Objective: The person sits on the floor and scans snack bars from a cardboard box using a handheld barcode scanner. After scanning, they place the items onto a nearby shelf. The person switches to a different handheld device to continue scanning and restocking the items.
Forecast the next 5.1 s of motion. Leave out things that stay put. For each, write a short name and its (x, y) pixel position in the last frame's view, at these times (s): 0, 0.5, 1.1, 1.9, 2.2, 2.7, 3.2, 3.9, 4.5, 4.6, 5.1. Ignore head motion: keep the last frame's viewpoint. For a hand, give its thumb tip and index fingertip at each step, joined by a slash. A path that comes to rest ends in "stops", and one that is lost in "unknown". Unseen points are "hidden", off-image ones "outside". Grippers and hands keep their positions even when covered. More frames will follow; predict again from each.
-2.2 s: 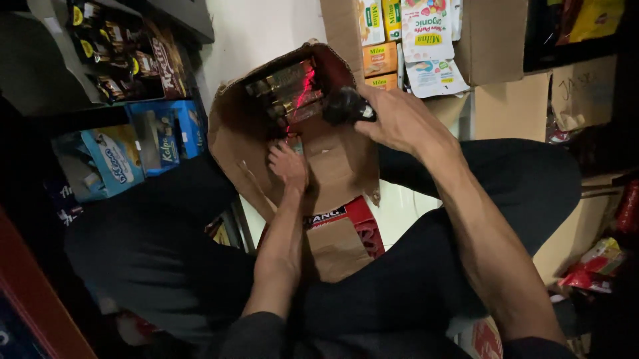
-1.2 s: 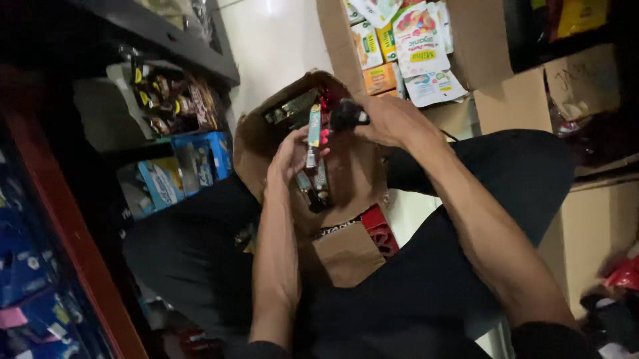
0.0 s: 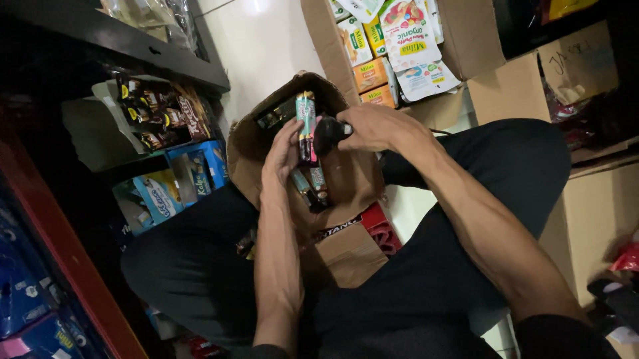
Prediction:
black barcode scanner: (330, 133) (331, 130) (332, 136) (334, 118) (329, 115) (337, 117) (339, 113) (340, 118) (332, 112) (331, 112) (326, 101)
teal and black snack bar: (307, 127) (302, 126) (303, 131) (315, 144) (306, 133) (315, 154) (316, 148) hidden hidden hidden hidden
teal and black snack bar: (304, 188) (304, 188) (304, 188) (304, 188) (304, 188) (304, 188) (299, 182) (296, 137) (274, 100) (270, 102) (257, 108)
left hand: (302, 119)/(301, 112) (290, 117)/(291, 115) (290, 120)/(290, 121) (320, 149)/(314, 134) (317, 146)/(315, 135) (320, 163)/(320, 160) (319, 169)/(313, 163) (304, 122)/(308, 125) (270, 78)/(282, 62) (266, 75)/(275, 56) (260, 77)/(272, 51)
right hand: (337, 146)/(353, 139) (339, 145)/(347, 134) (345, 150)/(343, 132) (346, 136)/(345, 116) (343, 132)/(347, 113) (353, 132)/(348, 112) (355, 129)/(350, 110) (352, 129)/(360, 117) (348, 135)/(345, 120) (345, 134)/(347, 117) (350, 123)/(349, 113)

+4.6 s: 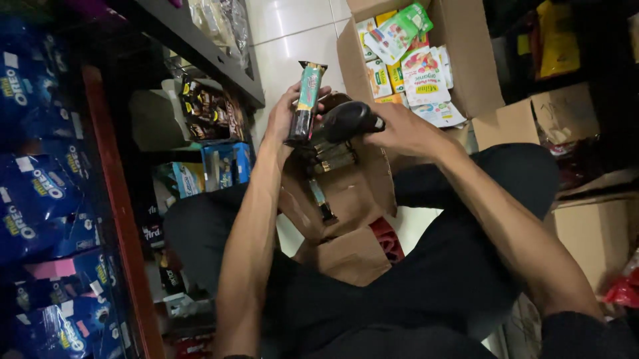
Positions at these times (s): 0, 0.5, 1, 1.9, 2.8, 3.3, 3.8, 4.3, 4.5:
black barcode scanner: (351, 121) (347, 113) (335, 134) (344, 121) (350, 119) (345, 118) (349, 120) (337, 135) (337, 133)
teal and black snack bar: (307, 102) (302, 98) (287, 91) (318, 152) (333, 166) stops
teal and black snack bar: (319, 197) (319, 197) (319, 197) (319, 197) (311, 185) (312, 198) (298, 114) (288, 84) (285, 80)
left hand: (297, 91)/(307, 78) (296, 89)/(307, 71) (282, 87)/(286, 64) (333, 173)/(337, 160) (315, 206)/(304, 200) (315, 185)/(326, 184) (303, 116)/(303, 112) (302, 98)/(295, 90) (302, 98)/(296, 90)
right hand: (361, 139)/(364, 127) (365, 133)/(365, 125) (357, 149)/(355, 131) (360, 143)/(362, 120) (368, 139)/(362, 112) (374, 133)/(358, 103) (372, 138)/(365, 109) (360, 147)/(349, 121) (357, 148)/(351, 125)

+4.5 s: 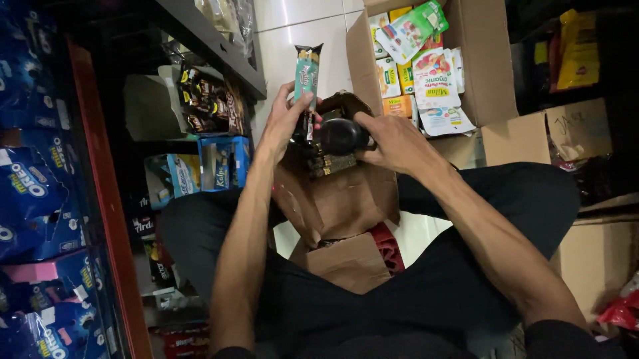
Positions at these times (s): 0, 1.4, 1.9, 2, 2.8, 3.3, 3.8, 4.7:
black barcode scanner: (343, 136) (346, 134) (348, 126) (355, 119) (358, 123) (385, 73) (549, 189) (624, 280)
worn brown cardboard box: (335, 182) (335, 182) (335, 182) (335, 182) (335, 182) (328, 188) (323, 206) (333, 205)
teal and black snack bar: (306, 90) (314, 79) (319, 82) (327, 94) (327, 144) hidden hidden hidden
left hand: (308, 95)/(302, 85) (314, 103)/(296, 66) (323, 106)/(298, 64) (324, 112)/(310, 77) (317, 168)/(318, 172) (295, 147)/(292, 136) (266, 176)/(268, 162) (280, 165)/(284, 149)
right hand: (364, 153)/(360, 128) (364, 153)/(362, 133) (372, 148)/(367, 128) (377, 137)/(367, 117) (375, 144)/(371, 115) (401, 107)/(418, 62) (547, 213)/(587, 194) outside

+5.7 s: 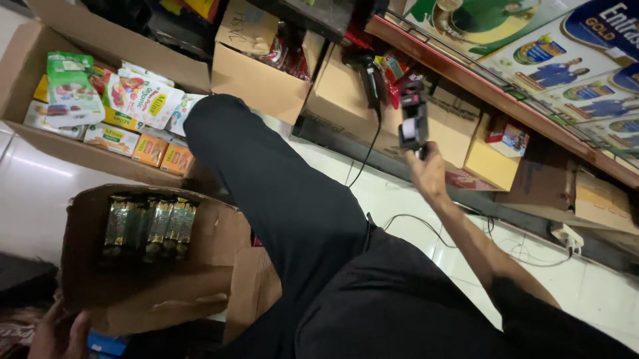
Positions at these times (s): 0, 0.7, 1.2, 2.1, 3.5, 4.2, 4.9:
black price label gun: (413, 118) (145, 112) outside outside outside outside outside
worn brown cardboard box: (158, 259) (129, 284) (138, 257) stops
teal and black snack bar: hidden hidden (101, 226) (114, 218) outside outside outside
left hand: (88, 316)/(84, 297) (13, 317)/outside (110, 252)/(87, 252) (123, 231)/(130, 233) outside outside outside
right hand: (406, 154)/(420, 144) (157, 136)/(145, 83) (40, 205)/(75, 192) (66, 193)/(66, 197) (29, 260)/(73, 227) (0, 292)/(88, 241) outside/(35, 251)

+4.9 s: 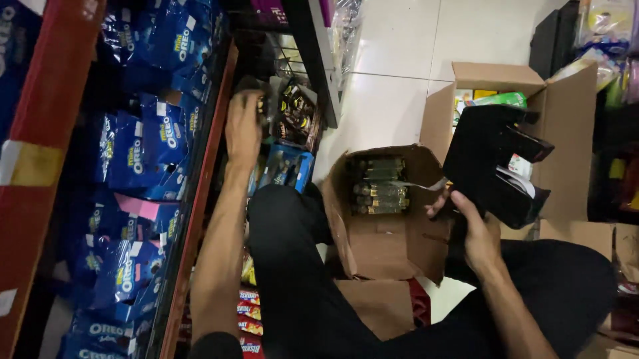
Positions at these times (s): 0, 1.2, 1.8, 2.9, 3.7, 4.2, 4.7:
black price label gun: (494, 165) (497, 155) (534, 157) (533, 152) (484, 163) (465, 167) (502, 163)
teal and black snack bar: (265, 108) (254, 84) hidden hidden hidden hidden hidden
teal and black snack bar: hidden hidden (385, 194) (413, 156) (441, 133) (438, 121) (339, 88)
left hand: (258, 121)/(265, 92) (256, 81)/(246, 73) (377, 198)/(377, 194) (412, 167)/(398, 164) (435, 129)/(443, 108) (432, 128)/(439, 105) (345, 105)/(332, 64)
right hand: (451, 183)/(439, 191) (442, 171)/(446, 179) (477, 173)/(472, 176) (481, 169)/(472, 177) (448, 181)/(435, 191) (435, 184)/(443, 188) (460, 179)/(441, 193)

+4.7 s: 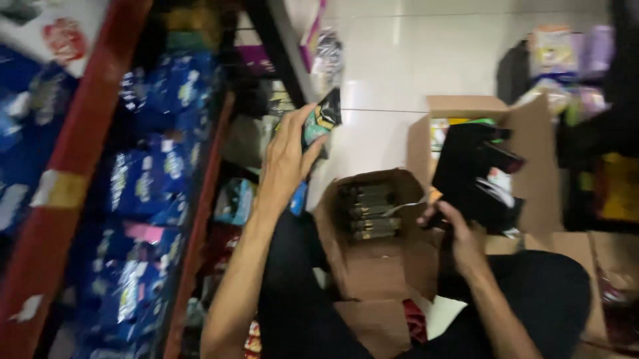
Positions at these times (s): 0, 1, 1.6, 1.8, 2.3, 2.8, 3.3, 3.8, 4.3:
black price label gun: (475, 179) (461, 179) (466, 170) (476, 166) (500, 170) (498, 173) (495, 174) (491, 177) (463, 185)
teal and black snack bar: (319, 123) (253, 137) (247, 128) hidden hidden hidden hidden hidden hidden
teal and black snack bar: hidden hidden hidden hidden (366, 204) (368, 203) (372, 207) (395, 145) (423, 151)
left hand: (326, 137)/(311, 103) (255, 142)/(242, 134) (252, 131)/(247, 115) (318, 139)/(316, 130) (356, 208)/(354, 211) (354, 209)/(352, 208) (368, 210)/(363, 212) (398, 168)/(386, 152) (418, 162)/(417, 141)
right hand: (439, 197)/(425, 211) (435, 205)/(423, 204) (423, 186)/(433, 194) (433, 184)/(435, 190) (460, 193)/(445, 192) (449, 190)/(441, 198) (460, 196)/(445, 198) (446, 195)/(453, 192) (436, 202)/(439, 212)

